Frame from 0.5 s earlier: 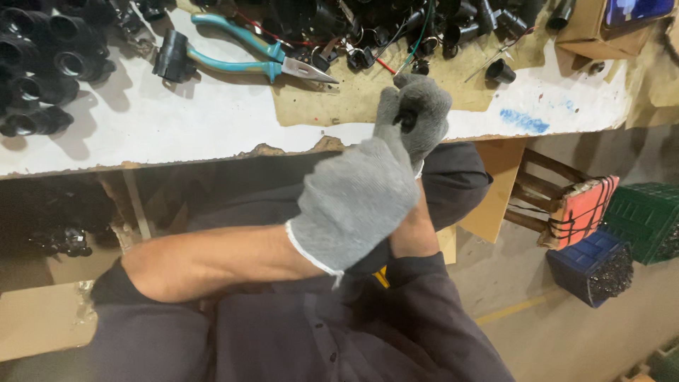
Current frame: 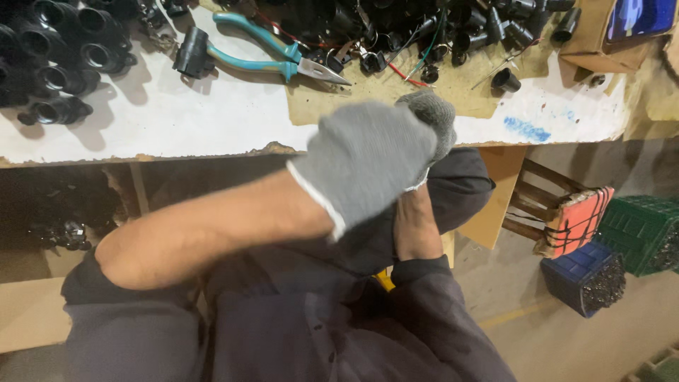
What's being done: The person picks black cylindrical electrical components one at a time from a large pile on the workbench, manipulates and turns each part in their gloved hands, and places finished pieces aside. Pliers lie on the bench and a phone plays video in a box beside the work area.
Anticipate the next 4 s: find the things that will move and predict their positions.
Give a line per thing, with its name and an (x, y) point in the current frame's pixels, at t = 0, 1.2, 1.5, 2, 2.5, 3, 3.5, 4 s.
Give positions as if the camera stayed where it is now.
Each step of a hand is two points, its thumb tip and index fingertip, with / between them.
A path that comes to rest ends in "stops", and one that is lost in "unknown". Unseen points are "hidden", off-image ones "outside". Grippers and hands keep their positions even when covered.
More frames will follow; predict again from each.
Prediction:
silver pointed pick tool: hidden (347, 87) (360, 83) (359, 58) (343, 64) (351, 68) (350, 77) (337, 74)
black cylindrical socket: hidden (495, 118) (469, 125) (422, 140) (367, 157) (408, 120) (438, 94) (399, 92)
left hand: (399, 155)/(393, 147) (345, 110)/(345, 77) (344, 112)/(342, 79) (341, 92)/(331, 63) (334, 91)/(330, 64) (335, 100)/(343, 75) (332, 103)/(342, 78) (338, 114)/(338, 92)
right hand: (392, 102)/(417, 94) (488, 78)/(508, 79) (412, 92)/(432, 94) (323, 119)/(327, 109) (336, 154)/(359, 123) (435, 77)/(468, 55) (412, 85)/(440, 67) (409, 95)/(405, 82)

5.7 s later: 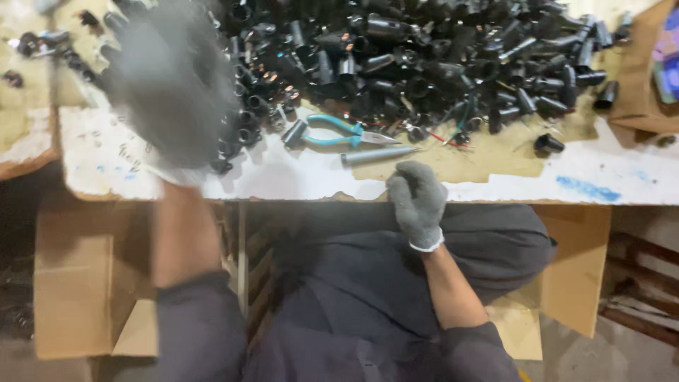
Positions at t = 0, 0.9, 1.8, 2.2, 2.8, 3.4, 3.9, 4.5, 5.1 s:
black cylindrical socket: hidden hidden hidden hidden (492, 67) (523, 152) (456, 170) (455, 162) (446, 152)
left hand: (189, 20)/(189, 12) (379, 172)/(381, 155) (376, 169)/(381, 157) (375, 164)/(379, 153) (375, 167)/(380, 154) (376, 167)/(381, 155) (375, 168)/(379, 154) (377, 172)/(381, 157) (382, 173)/(383, 157)
right hand: (396, 178)/(402, 166) (414, 92)/(442, 78) (560, 47)/(580, 52) unknown

